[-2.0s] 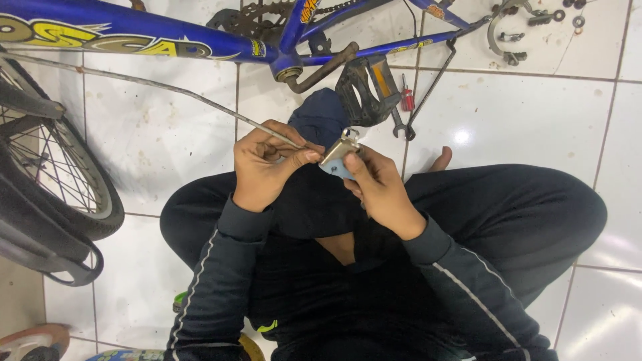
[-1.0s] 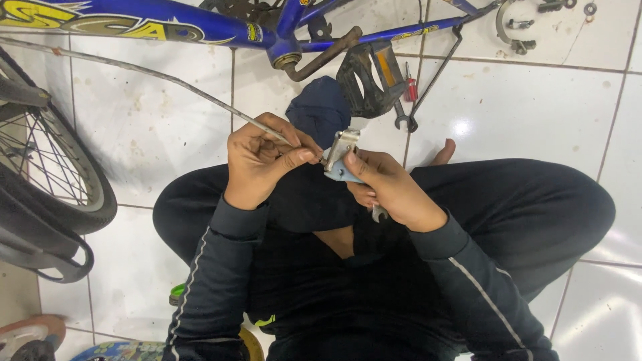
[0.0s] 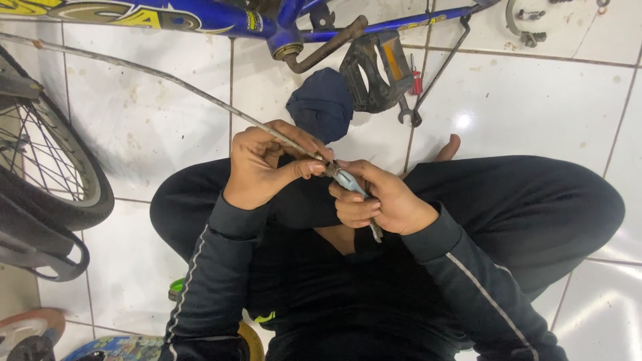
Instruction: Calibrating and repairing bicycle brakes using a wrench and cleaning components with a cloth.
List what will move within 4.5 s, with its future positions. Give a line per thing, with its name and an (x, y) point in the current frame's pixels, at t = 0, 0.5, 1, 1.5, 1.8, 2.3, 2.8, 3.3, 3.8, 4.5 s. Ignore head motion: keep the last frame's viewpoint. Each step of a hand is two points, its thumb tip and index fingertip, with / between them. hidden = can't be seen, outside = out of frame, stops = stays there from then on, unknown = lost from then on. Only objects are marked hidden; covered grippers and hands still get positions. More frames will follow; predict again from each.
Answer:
silver metal lever bracket: (333, 168) (337, 153) (332, 156) (331, 156) (331, 156) (330, 157) (331, 159) (331, 160) (330, 157) (338, 157)
small silver wrench: (375, 231) (363, 209) (361, 215) (361, 216) (360, 216) (361, 216) (361, 214) (362, 213) (372, 219) hidden
left hand: (324, 161)/(323, 145) (331, 171)/(321, 145) (331, 175)/(319, 156) (327, 170)/(319, 157) (329, 177)/(319, 158) (330, 179)/(321, 159) (324, 175)/(313, 158) (320, 177)/(312, 155) (327, 164)/(317, 145) (320, 176)/(310, 158)
right hand: (346, 161)/(361, 200) (345, 160)/(346, 196) (347, 163)/(353, 204) (341, 163)/(349, 206) (343, 163)/(351, 208) (339, 163)/(352, 207) (342, 164)/(354, 212) (343, 165)/(359, 211) (351, 154)/(356, 202) (339, 166)/(345, 195)

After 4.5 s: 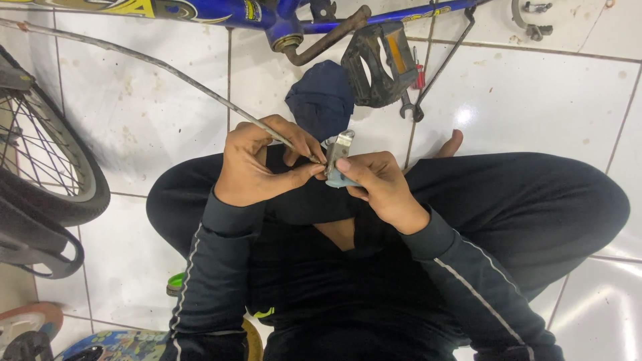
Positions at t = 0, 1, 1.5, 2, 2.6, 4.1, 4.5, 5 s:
light blue brake lever: (343, 179) (342, 182) (347, 189) (343, 191) (343, 199) (345, 219) (344, 218) (341, 211)
gray brake cable: (173, 69) (175, 80) (176, 93) (181, 95) (184, 98) (184, 130) (184, 127) (185, 112)
silver metal lever bracket: (339, 152) (337, 154) (331, 159) (326, 164) (325, 166) (325, 188) (325, 188) hidden
left hand: (321, 172)/(311, 154) (326, 178)/(315, 161) (325, 187)/(312, 172) (328, 190)/(315, 175) (323, 195)/(309, 179) (314, 205)/(301, 196) (319, 208)/(306, 193) (327, 207)/(317, 191)
right hand: (341, 161)/(346, 191) (337, 157)/(338, 190) (341, 168)/(332, 194) (332, 168)/(332, 191) (327, 172)/(342, 207) (336, 204)/(338, 214) (331, 204)/(337, 214) (330, 193)/(333, 207)

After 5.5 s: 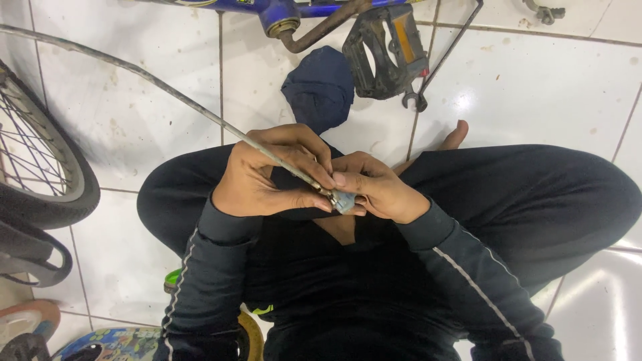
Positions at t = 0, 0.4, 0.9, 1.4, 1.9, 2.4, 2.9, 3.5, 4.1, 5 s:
light blue brake lever: (344, 201) (344, 190) (347, 187) (351, 180) (364, 180) (367, 176) (354, 169) (340, 179) (334, 178) (347, 157)
gray brake cable: (173, 92) (179, 89) (171, 84) (166, 82) (201, 110) (221, 97) (200, 72) (173, 74) (179, 76) (206, 69)
silver metal lever bracket: hidden hidden hidden hidden (339, 198) (339, 193) (327, 169) hidden hidden (322, 161)
small silver wrench: hidden hidden hidden hidden (350, 227) (339, 225) hidden hidden hidden (359, 203)
left hand: (340, 205)/(334, 184) (336, 191)/(334, 171) (336, 194)/(338, 169) (346, 193)/(336, 168) (347, 221)/(343, 184) (350, 229)/(335, 178) (339, 186)/(331, 158) (327, 179)/(329, 168) (321, 171)/(327, 162) (317, 154)/(327, 142)
right hand: (334, 179)/(332, 205) (333, 160)/(339, 207) (332, 158)/(353, 208) (364, 152)/(350, 196) (393, 154)/(364, 201) (408, 152)/(366, 199) (373, 150)/(354, 189) (353, 167)/(350, 193) (343, 163)/(349, 194) (360, 134)/(346, 185)

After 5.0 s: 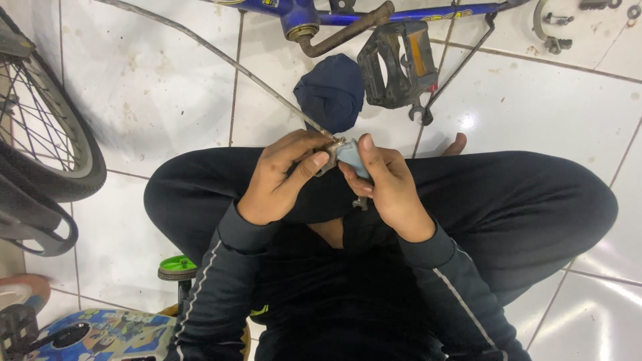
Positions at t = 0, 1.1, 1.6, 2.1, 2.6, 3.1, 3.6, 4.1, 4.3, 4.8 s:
gray brake cable: (229, 60) (228, 58) (246, 61) (247, 61) (250, 63) (252, 64) (243, 64) (241, 63) (240, 64) (229, 72)
silver metal lever bracket: (329, 158) (317, 145) (328, 142) (327, 138) (322, 137) (313, 139) (303, 140) (309, 140) (310, 139) (311, 154)
small silver wrench: (360, 203) hidden (351, 219) (350, 218) (348, 216) (347, 209) hidden hidden hidden hidden
left hand: (324, 151)/(335, 141) (308, 141)/(329, 136) (307, 143)/(310, 97) (318, 145)/(326, 156) (307, 139)/(315, 170) (299, 137)/(308, 169) (270, 140)/(312, 134) (313, 137)/(325, 136) (310, 136)/(324, 134) (341, 173)/(336, 144)
right hand: (367, 137)/(349, 184) (348, 152)/(334, 195) (368, 137)/(343, 159) (367, 140)/(338, 166) (366, 143)/(337, 166) (363, 150)/(336, 169) (351, 152)/(342, 204) (350, 154)/(350, 201) (352, 153)/(349, 187) (356, 173)/(361, 155)

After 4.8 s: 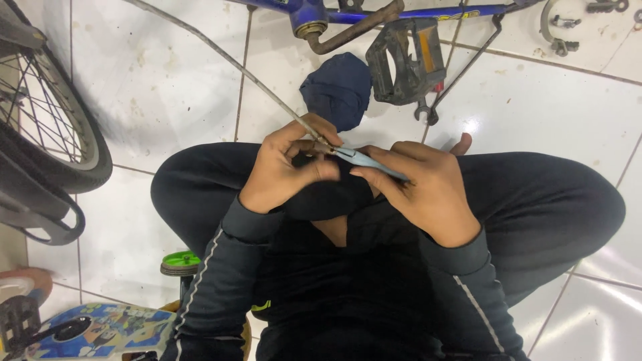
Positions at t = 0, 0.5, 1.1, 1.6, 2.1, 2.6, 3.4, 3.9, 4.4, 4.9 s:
light blue brake lever: (363, 160) (365, 165) (364, 163) (364, 160) (363, 156) (360, 153) (364, 158) (364, 152) (365, 148) (361, 138)
gray brake cable: (238, 65) (225, 60) (210, 56) (193, 54) (195, 58) (196, 60) (199, 53) (198, 56) (197, 55) (201, 61)
silver metal lever bracket: (317, 148) (323, 151) (329, 152) (331, 152) (335, 148) (332, 149) (335, 146) stops
small silver wrench: hidden hidden hidden (474, 153) (471, 162) (461, 171) hidden hidden hidden hidden
left hand: (346, 168)/(341, 140) (344, 165)/(339, 146) (348, 165)/(342, 148) (342, 163)/(342, 150) (345, 156)/(343, 144) (346, 158)/(341, 144) (348, 148)/(343, 139) (347, 152)/(344, 139) (342, 146)/(345, 139) (341, 145)/(343, 139)
right hand: (361, 169)/(367, 151) (365, 174)/(364, 156) (369, 174)/(369, 154) (370, 171)/(374, 153) (365, 168)/(372, 148) (362, 165)/(368, 145) (372, 159)/(355, 192) (369, 160)/(359, 197) (371, 156)/(363, 196) (370, 146)/(350, 177)

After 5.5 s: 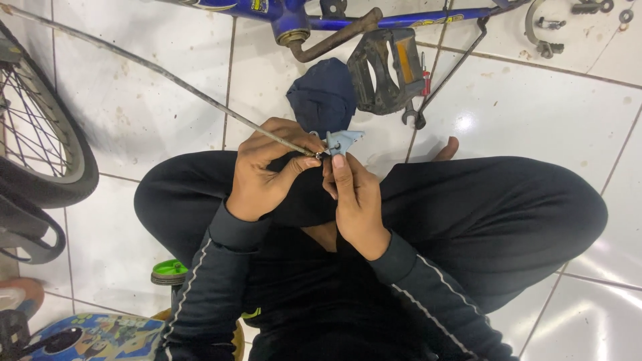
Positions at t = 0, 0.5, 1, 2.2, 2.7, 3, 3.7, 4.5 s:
light blue brake lever: (341, 144) (338, 150) (337, 157) (334, 162) (337, 168) (338, 169) (337, 158) (337, 155)
gray brake cable: (169, 74) (168, 74) (168, 80) (157, 107) (166, 96) stops
silver metal lever bracket: (316, 153) (308, 159) (297, 163) (301, 166) (302, 166) (303, 167) (301, 167) (304, 163)
left hand: (320, 154)/(321, 149) (328, 162)/(319, 153) (321, 157)/(322, 156) (319, 158)/(318, 163) (321, 165)/(319, 154) (323, 163)/(322, 155) (318, 156)/(318, 153) (320, 156)/(318, 149)
right hand: (345, 156)/(325, 181) (343, 162)/(327, 189) (340, 168)/(324, 193) (341, 165)/(327, 199) (349, 163)/(336, 194) (350, 162)/(337, 196) (335, 170)/(328, 194) (345, 161)/(330, 194)

